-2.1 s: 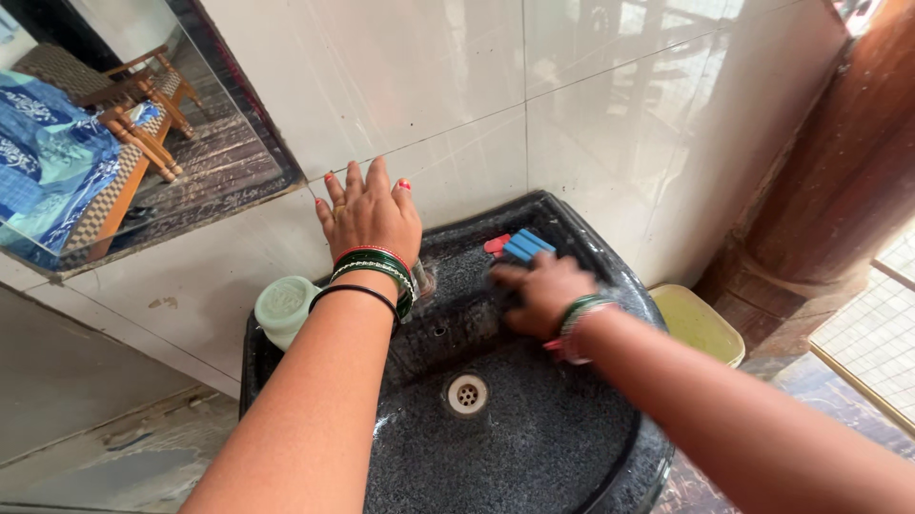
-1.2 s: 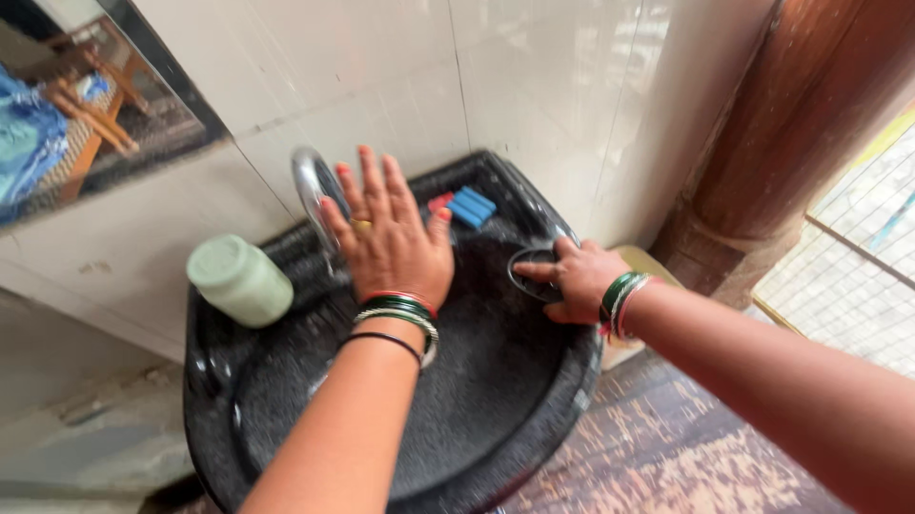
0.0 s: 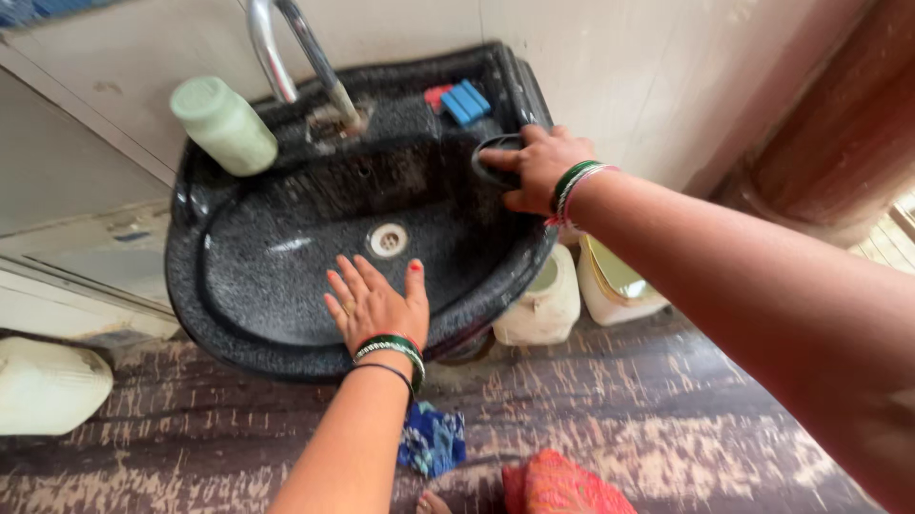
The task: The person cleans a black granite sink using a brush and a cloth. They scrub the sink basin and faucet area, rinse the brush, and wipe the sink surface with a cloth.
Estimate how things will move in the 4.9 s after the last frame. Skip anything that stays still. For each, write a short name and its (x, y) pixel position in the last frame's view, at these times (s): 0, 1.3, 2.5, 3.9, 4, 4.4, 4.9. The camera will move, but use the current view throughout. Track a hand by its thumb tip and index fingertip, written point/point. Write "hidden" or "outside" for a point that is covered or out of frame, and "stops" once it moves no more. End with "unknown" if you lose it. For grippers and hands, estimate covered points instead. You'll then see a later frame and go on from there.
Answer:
black oval scrub brush with orange bristles: (506, 161) (471, 252) (487, 246) (541, 166) (504, 207) (497, 212) (442, 269)
left hand: (416, 262)/(353, 255) (409, 259)/(339, 250) (410, 260)/(343, 249) (364, 261)/(296, 261) (360, 262)/(293, 263) (357, 267)/(298, 264) (352, 263)/(305, 262)
right hand: (507, 207)/(482, 160) (480, 292)/(455, 241) (492, 290)/(469, 230) (518, 215)/(514, 159) (494, 252)/(490, 195) (486, 261)/(480, 202) (434, 320)/(428, 254)

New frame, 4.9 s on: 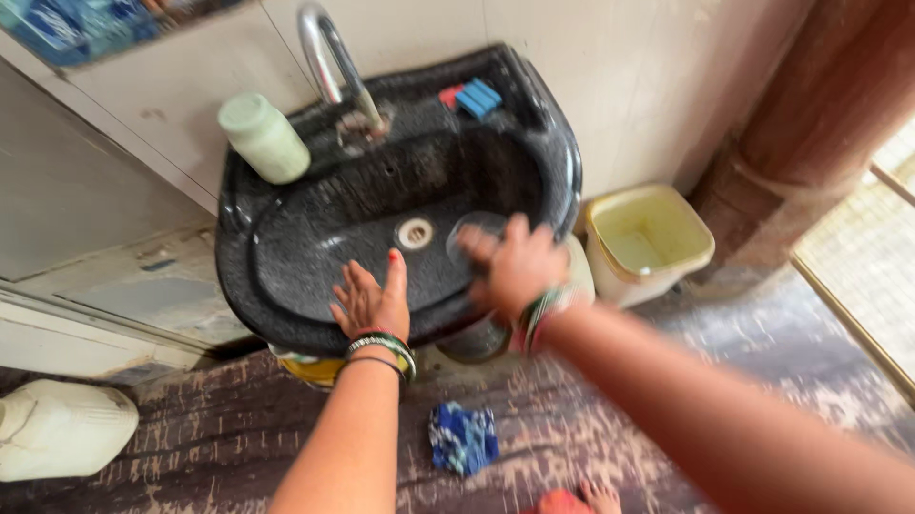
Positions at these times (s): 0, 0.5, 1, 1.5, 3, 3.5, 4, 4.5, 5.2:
black oval scrub brush with orange bristles: (482, 244) (427, 275) (545, 173) (534, 206) (533, 193) (509, 191) (495, 196) (487, 221) (462, 284)
left hand: (394, 251)/(343, 261) (383, 247)/(345, 257) (378, 250)/(351, 256) (384, 249)/(354, 256) (401, 247)/(346, 253) (414, 248)/(355, 248) (402, 246)/(350, 246) (373, 245)/(341, 248) (382, 249)/(333, 256)
right hand: (480, 292)/(466, 232) (430, 300)/(414, 263) (528, 219)/(527, 159) (514, 255)/(514, 190) (510, 222)/(533, 164) (502, 231)/(500, 176) (495, 232)/(485, 190) (486, 258)/(472, 216) (465, 326)/(425, 276)

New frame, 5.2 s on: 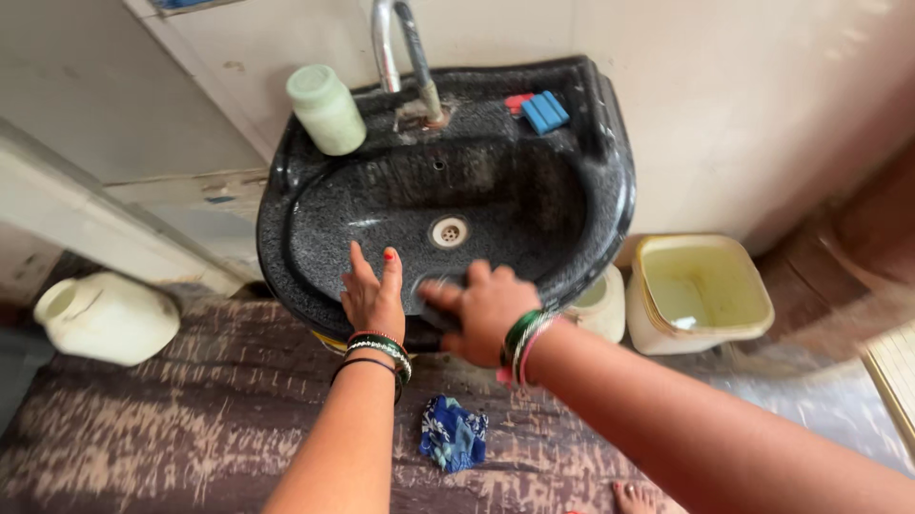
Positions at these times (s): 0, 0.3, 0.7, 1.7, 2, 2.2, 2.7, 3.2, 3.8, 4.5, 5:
black oval scrub brush with orange bristles: (453, 301) (486, 321) (469, 323) (437, 315) (452, 313) (416, 314) (408, 322) (396, 323) (378, 318) (374, 312) (390, 307)
left hand: (388, 247)/(348, 240) (364, 251)/(316, 255) (327, 254)/(300, 260) (300, 259)/(299, 274) (303, 254)/(288, 268) (315, 250)/(297, 265) (303, 261)/(291, 273) (313, 262)/(283, 274) (290, 256)/(263, 279) (278, 247)/(252, 269) (275, 240)/(240, 267)
right hand: (444, 345)/(420, 284) (516, 361)/(457, 322) (515, 347)/(444, 335) (472, 337)/(406, 327) (478, 336)/(420, 325) (449, 337)/(393, 319) (445, 351)/(386, 330) (433, 353)/(373, 332) (366, 337)/(333, 308) (349, 326)/(317, 293) (362, 314)/(315, 286)

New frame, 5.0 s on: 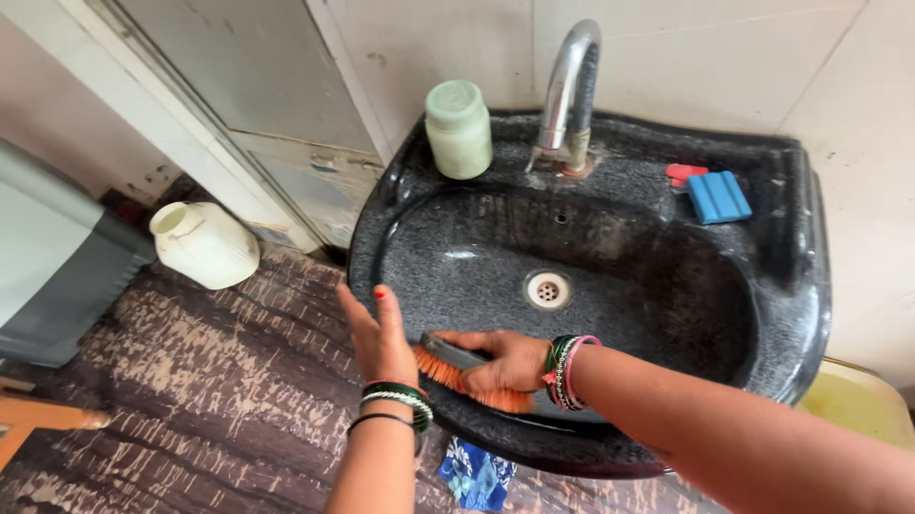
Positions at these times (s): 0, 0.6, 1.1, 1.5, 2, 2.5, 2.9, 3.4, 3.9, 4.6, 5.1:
black oval scrub brush with orange bristles: (469, 371) (463, 361) (510, 381) (553, 373) (586, 346) (592, 346) (567, 354) (574, 351) stops
blue ridged soap bar: (718, 197) (718, 197) (718, 197) (718, 197) (718, 197) (718, 197) (718, 197) (718, 197) (684, 182) (636, 160) (631, 158)
left hand: (376, 282)/(334, 282) (387, 284)/(336, 284) (403, 284)/(346, 282) (416, 283)/(353, 279) (499, 303)/(433, 283) (535, 329)/(468, 284) (528, 320)/(467, 280) (548, 256)/(491, 230) (618, 199)/(585, 187) (593, 151)/(645, 167) (596, 145)/(639, 159)
right hand: (440, 384)/(400, 328) (470, 378)/(446, 331) (488, 394)/(454, 350) (523, 387)/(514, 340) (568, 391)/(555, 333) (576, 383)/(559, 319) (550, 399)/(537, 327) (623, 255)/(635, 246) (670, 206)/(678, 180) (624, 191)/(620, 174) (631, 180)/(623, 169)

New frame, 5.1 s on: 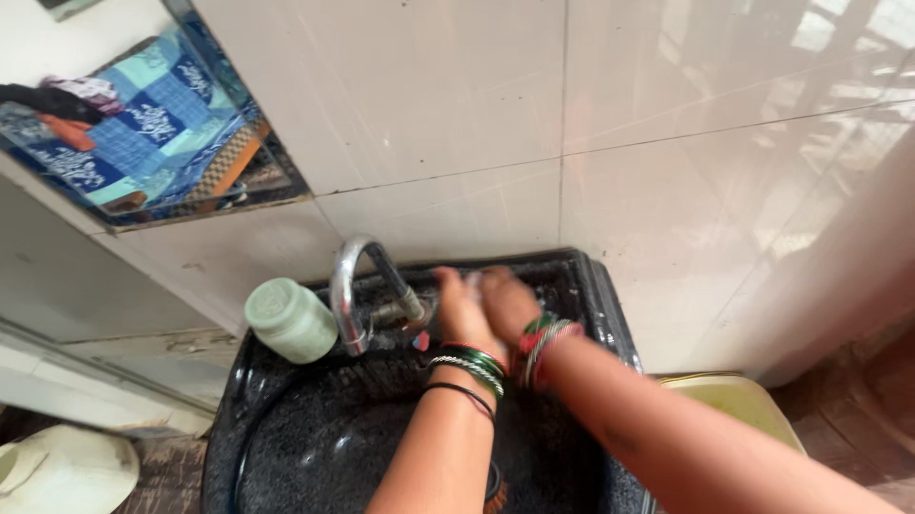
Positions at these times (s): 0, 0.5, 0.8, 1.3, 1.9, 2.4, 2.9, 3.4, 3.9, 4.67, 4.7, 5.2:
blue ridged soap bar: (448, 298) (440, 303) (505, 274) (525, 291) (549, 311) stops
small pink soap sliver: (422, 341) (422, 341) (422, 341) (422, 341) (422, 341) (435, 336) (436, 390) stops
left hand: (428, 274)/(475, 269) (407, 284)/(457, 276) (468, 288)/(505, 286) (386, 328)/(409, 346) (366, 348)/(381, 364) (354, 393)/(333, 368) (249, 446)/(240, 430) (249, 438)/(232, 421) (264, 458)/(227, 441) (227, 472)/(216, 451) (220, 474)/(216, 451) (268, 468)/(233, 453)
right hand: (468, 300)/(460, 287) (452, 306)/(443, 288) (489, 277)/(496, 266) (500, 301)/(516, 287) (445, 336)/(459, 305) (456, 357)/(457, 315) outside/(229, 487) outside/(245, 505) outside outside/(248, 490) outside/(243, 478) outside

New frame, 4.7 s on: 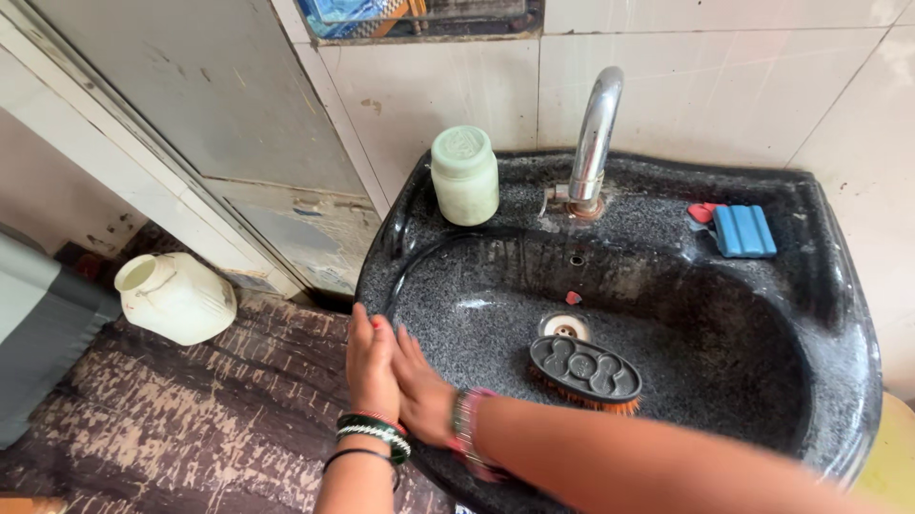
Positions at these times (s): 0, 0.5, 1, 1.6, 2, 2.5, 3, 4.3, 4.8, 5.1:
left hand: (376, 316)/(356, 302) (415, 324)/(371, 307) (499, 408)/(465, 378) (461, 433)/(451, 438) (577, 476)/(560, 492) (539, 454)/(523, 449) (518, 465)/(503, 464) (519, 459)/(494, 453) (559, 471)/(540, 471) (690, 492)/(659, 481)
right hand: (381, 391)/(383, 330) (442, 450)/(420, 397) (555, 504)/(541, 468) (684, 492)/(689, 491) (601, 504)/outside (729, 448)/(739, 460) (798, 458)/(792, 455) (747, 459)/(747, 462) (789, 421)/(769, 381) (716, 453)/(760, 413)

